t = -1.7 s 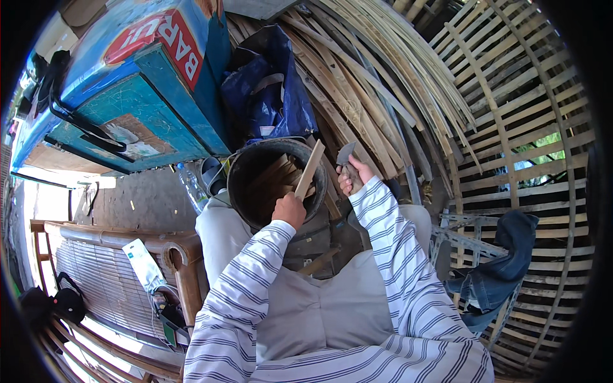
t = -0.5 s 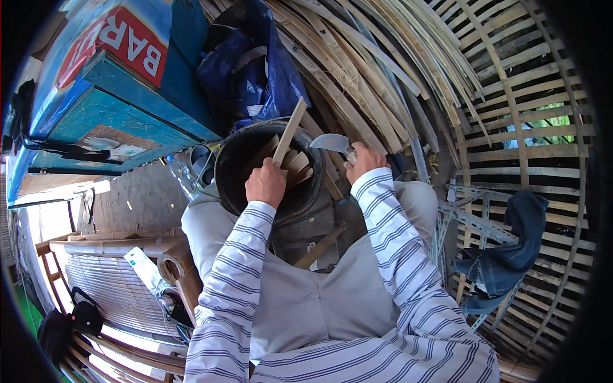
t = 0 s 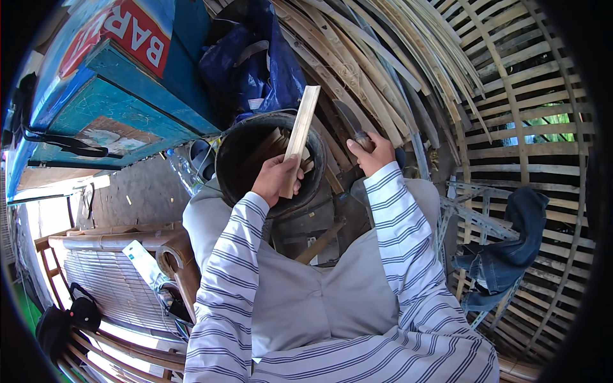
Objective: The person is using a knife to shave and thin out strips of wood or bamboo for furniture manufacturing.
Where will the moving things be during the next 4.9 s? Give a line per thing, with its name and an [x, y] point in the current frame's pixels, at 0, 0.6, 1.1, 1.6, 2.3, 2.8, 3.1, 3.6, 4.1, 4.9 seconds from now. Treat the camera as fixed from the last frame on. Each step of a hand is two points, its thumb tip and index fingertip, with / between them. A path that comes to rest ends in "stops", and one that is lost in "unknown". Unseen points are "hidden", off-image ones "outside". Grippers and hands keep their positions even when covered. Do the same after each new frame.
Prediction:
curved-blade knife: [355, 129] [340, 132] [332, 135] [331, 140] [367, 122] [346, 122] [319, 124] [302, 128] [306, 125] [317, 130]
short flat bamboo strip: [299, 141] [307, 132] [308, 130] [306, 145] [264, 132] [313, 112] [298, 115] [300, 113] [307, 112] [302, 113]
left hand: [294, 157]/[300, 161] [313, 164]/[316, 153] [313, 171]/[314, 167] [277, 140]/[275, 155] [179, 131]/[233, 127] [269, 83]/[289, 97] [255, 86]/[277, 100] [265, 83]/[280, 102] [278, 89]/[289, 107] [262, 85]/[279, 101]
right hand: [349, 144]/[361, 137] [327, 142]/[332, 142] [316, 156]/[328, 148] [319, 164]/[326, 151] [348, 125]/[349, 131] [331, 131]/[332, 132] [318, 137]/[318, 142] [306, 138]/[306, 138] [306, 133]/[307, 139] [315, 149]/[330, 136]

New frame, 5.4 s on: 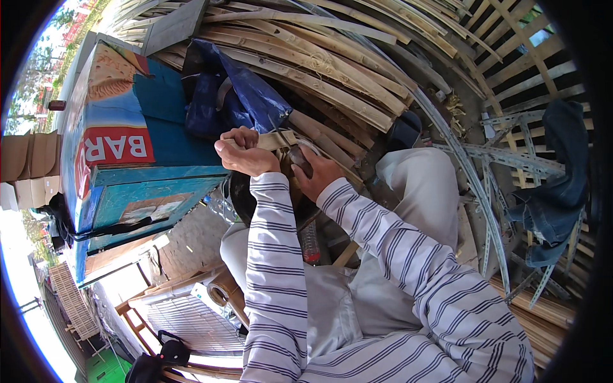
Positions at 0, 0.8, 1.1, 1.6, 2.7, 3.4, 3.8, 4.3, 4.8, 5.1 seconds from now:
curved-blade knife: [291, 148] [291, 143] [293, 147] [273, 150] [286, 150] [297, 146] [296, 142] [292, 142] [306, 144] [308, 145]
short flat bamboo strip: [263, 143] [264, 145] [266, 145] [254, 152] [257, 151] [268, 146] [269, 148] [260, 146] stops
left hand: [208, 144]/[240, 142] [217, 146]/[244, 146] [215, 148]/[243, 149] [201, 161]/[231, 160] [206, 162]/[235, 161] [224, 151]/[248, 154] [220, 160]/[247, 159] [216, 150]/[250, 142] [219, 156]/[251, 160] [225, 157]/[254, 162]
right hand: [298, 166]/[305, 146] [299, 155]/[307, 144] [298, 157]/[306, 147] [283, 164]/[290, 150] [291, 164]/[299, 152] [300, 159]/[307, 145] [293, 155]/[300, 143] [297, 156]/[308, 145] [301, 156]/[313, 157] [304, 155]/[314, 159]

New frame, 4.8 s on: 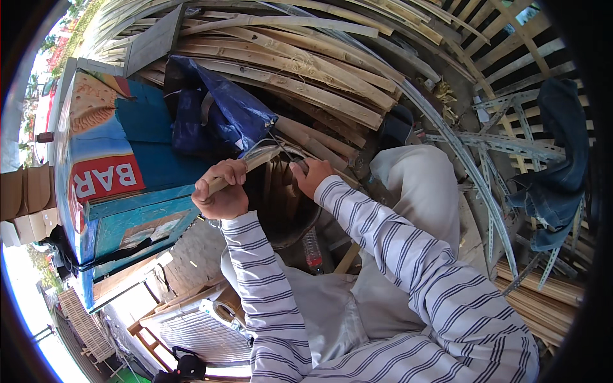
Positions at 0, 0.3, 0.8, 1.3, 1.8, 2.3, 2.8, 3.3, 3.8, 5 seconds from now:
curved-blade knife: [290, 156] [292, 156] [271, 165] [264, 176] [271, 170] [289, 160] [292, 158] [310, 117] [325, 104] [488, 130]
short flat bamboo strip: [246, 166] [242, 167] [236, 171] [241, 179] [239, 182] [245, 178] [241, 177] [222, 213] hidden hidden
left hand: [200, 186]/[233, 184] [205, 187]/[236, 186] [189, 185]/[213, 178] [194, 202]/[216, 198] [196, 206]/[218, 202] [202, 203]/[225, 199] [195, 200]/[220, 195] [196, 195]/[207, 204] [254, 191]/[244, 187] [264, 233]/[269, 231]
right hand: [286, 169]/[298, 168] [289, 167]/[301, 169] [272, 178]/[285, 173] [267, 188]/[284, 180] [276, 180]/[294, 173] [287, 175]/[304, 172] [285, 175]/[302, 172] [311, 128]/[324, 150] [321, 114]/[330, 135] [459, 121]/[455, 132]

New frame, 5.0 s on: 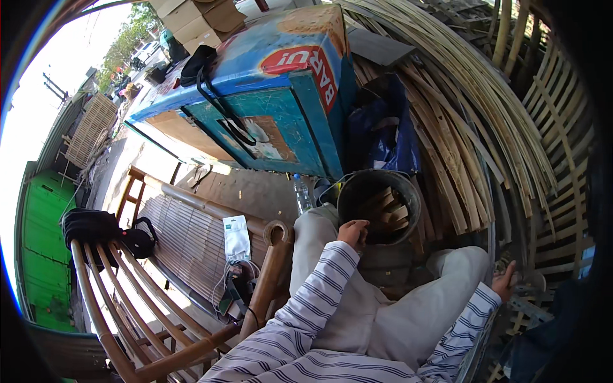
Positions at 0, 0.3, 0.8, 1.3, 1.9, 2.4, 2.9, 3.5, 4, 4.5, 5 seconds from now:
curved-blade knife: [522, 278] hidden hidden hidden [404, 344] hidden hidden hidden hidden [411, 367] [505, 287]
flat bamboo strip: hidden hidden hidden hidden hidden hidden hidden hidden hidden [401, 358] [491, 285]
left hand: [364, 220]/[367, 222] [365, 218]/[366, 219] [356, 215]/[358, 215] [343, 211]/[346, 212] [337, 211]/[339, 211] [339, 210]/[341, 212] [344, 211]/[345, 213] [343, 213]/[345, 214] [349, 211]/[352, 212] [355, 210]/[357, 211] [358, 206]/[360, 208]
right hand: [512, 261]/[504, 268] [464, 313]/[460, 316] [409, 348]/[405, 352] [406, 352]/[403, 357] [401, 339]/[397, 342] [386, 375]/[380, 375] [377, 365]/[371, 363] [380, 348]/[375, 347] [382, 367]/[378, 363] [405, 363]/[405, 361] [490, 296]/[492, 291]

